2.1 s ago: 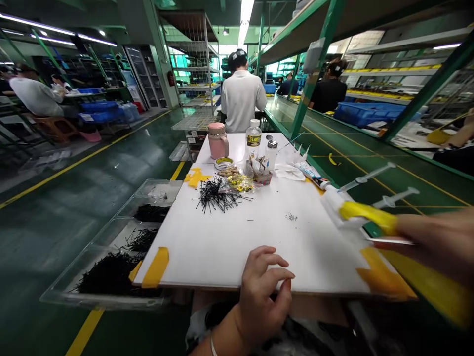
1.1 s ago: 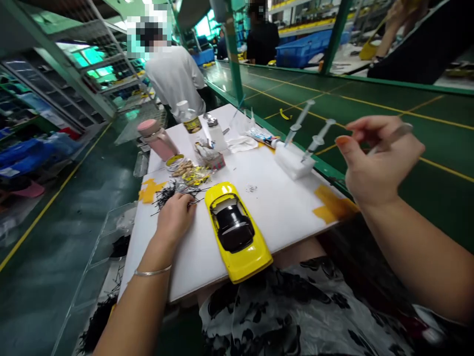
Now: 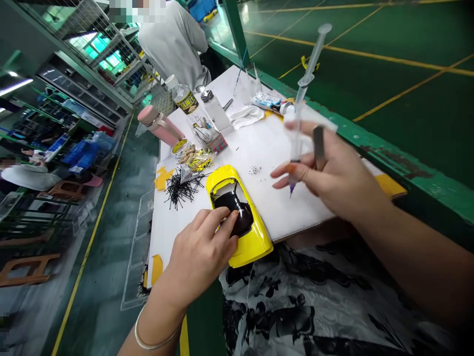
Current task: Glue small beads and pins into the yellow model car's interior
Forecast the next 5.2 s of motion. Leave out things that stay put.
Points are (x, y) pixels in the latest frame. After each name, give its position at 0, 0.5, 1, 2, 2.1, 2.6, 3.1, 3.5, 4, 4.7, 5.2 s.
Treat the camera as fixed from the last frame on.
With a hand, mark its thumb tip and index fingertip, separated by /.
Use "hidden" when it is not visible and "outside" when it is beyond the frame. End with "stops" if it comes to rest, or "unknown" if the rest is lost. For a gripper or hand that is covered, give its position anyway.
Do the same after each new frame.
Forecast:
glue syringe with purple tip: (301, 104) (326, 178) (318, 208) (253, 234) (253, 234) (259, 229) (287, 212) (281, 209) (281, 208) (296, 182) (296, 183)
metal tweezers: (319, 148) (333, 174) (334, 189) (257, 218) (257, 218) (261, 214) (293, 191) (279, 191) (277, 188) (304, 174) (303, 173)
left hand: (233, 233)/(237, 214) (224, 232)/(229, 208) (228, 232)/(235, 211) (179, 199)/(185, 195) (179, 200)/(185, 195) (181, 201)/(186, 197) (183, 201)/(189, 197) stops
right hand: (282, 165)/(283, 131) (352, 152)/(314, 197) (343, 184)/(337, 224) (250, 218)/(243, 234) (249, 217)/(243, 235) (254, 210)/(250, 232) (287, 192)/(281, 211) (272, 191)/(267, 213) (259, 194)/(267, 228) (300, 156)/(292, 181) (295, 158)/(288, 184)

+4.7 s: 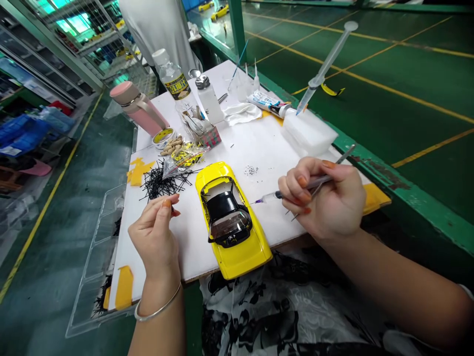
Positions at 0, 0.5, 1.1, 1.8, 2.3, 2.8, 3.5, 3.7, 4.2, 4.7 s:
glue syringe with purple tip: (307, 186) (306, 187) (473, 47) (372, 80) (349, 96) stops
metal tweezers: (326, 178) (324, 177) outside (443, 27) outside (260, 290) (271, 241) (268, 240) (267, 241) (281, 235)
small black pin: (179, 197) (179, 197) (174, 195) (173, 199) (175, 211) (264, 295) (245, 234) (242, 235) (243, 235) (251, 223)
left hand: (170, 202)/(174, 196) (171, 202)/(174, 197) (175, 201)/(170, 196) (173, 201)/(166, 197) (173, 217)/(170, 209) (250, 290)/(263, 295) (188, 244)/(173, 225) (195, 240)/(181, 220) (213, 239)/(181, 208) (224, 237)/(198, 197)

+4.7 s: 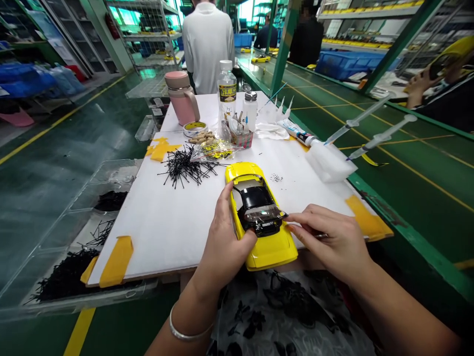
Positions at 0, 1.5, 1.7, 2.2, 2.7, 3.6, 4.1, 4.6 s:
metal tweezers: (315, 233) (346, 209) (349, 208) (350, 195) (329, 164) (314, 170) stops
left hand: (249, 229)/(231, 184) (239, 220)/(226, 197) (237, 221)/(226, 197) (228, 215)/(218, 194) (229, 218)/(210, 201) (208, 234)/(186, 219) unknown
right hand: (292, 224)/(282, 221) (355, 187)/(329, 193) (366, 185)/(332, 193) (327, 186)/(320, 186) (305, 165)/(300, 166) (295, 175)/(289, 175) stops

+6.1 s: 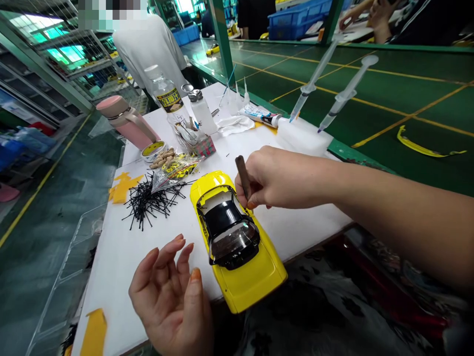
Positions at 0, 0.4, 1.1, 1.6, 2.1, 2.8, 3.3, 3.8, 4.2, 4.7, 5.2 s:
metal tweezers: (244, 179) (232, 185) (246, 161) (266, 186) (261, 192) stops
left hand: (200, 265)/(155, 251) (202, 265)/(159, 251) (203, 265)/(163, 252) (202, 265)/(170, 252) (202, 265)/(172, 251) stops
right hand: (253, 201)/(251, 209) (250, 201)/(246, 210) (248, 196)/(252, 190) (259, 207)/(258, 209) (256, 209)/(257, 213) stops

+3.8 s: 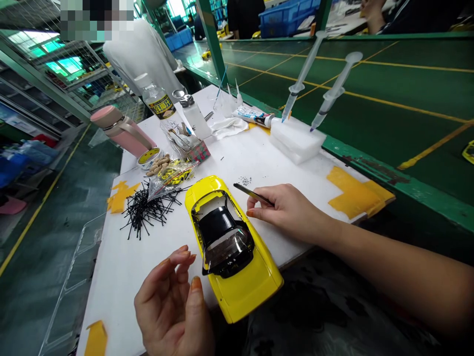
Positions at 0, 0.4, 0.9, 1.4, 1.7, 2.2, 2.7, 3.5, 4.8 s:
metal tweezers: (254, 195) (253, 196) (252, 197) (255, 197) (256, 193) (288, 192) stops
right hand: (249, 211)/(250, 213) (248, 213)/(250, 216) (248, 212)/(250, 215) (251, 213)/(249, 217) (247, 206)/(251, 213) (254, 209)/(265, 202) (257, 208)/(261, 208) stops

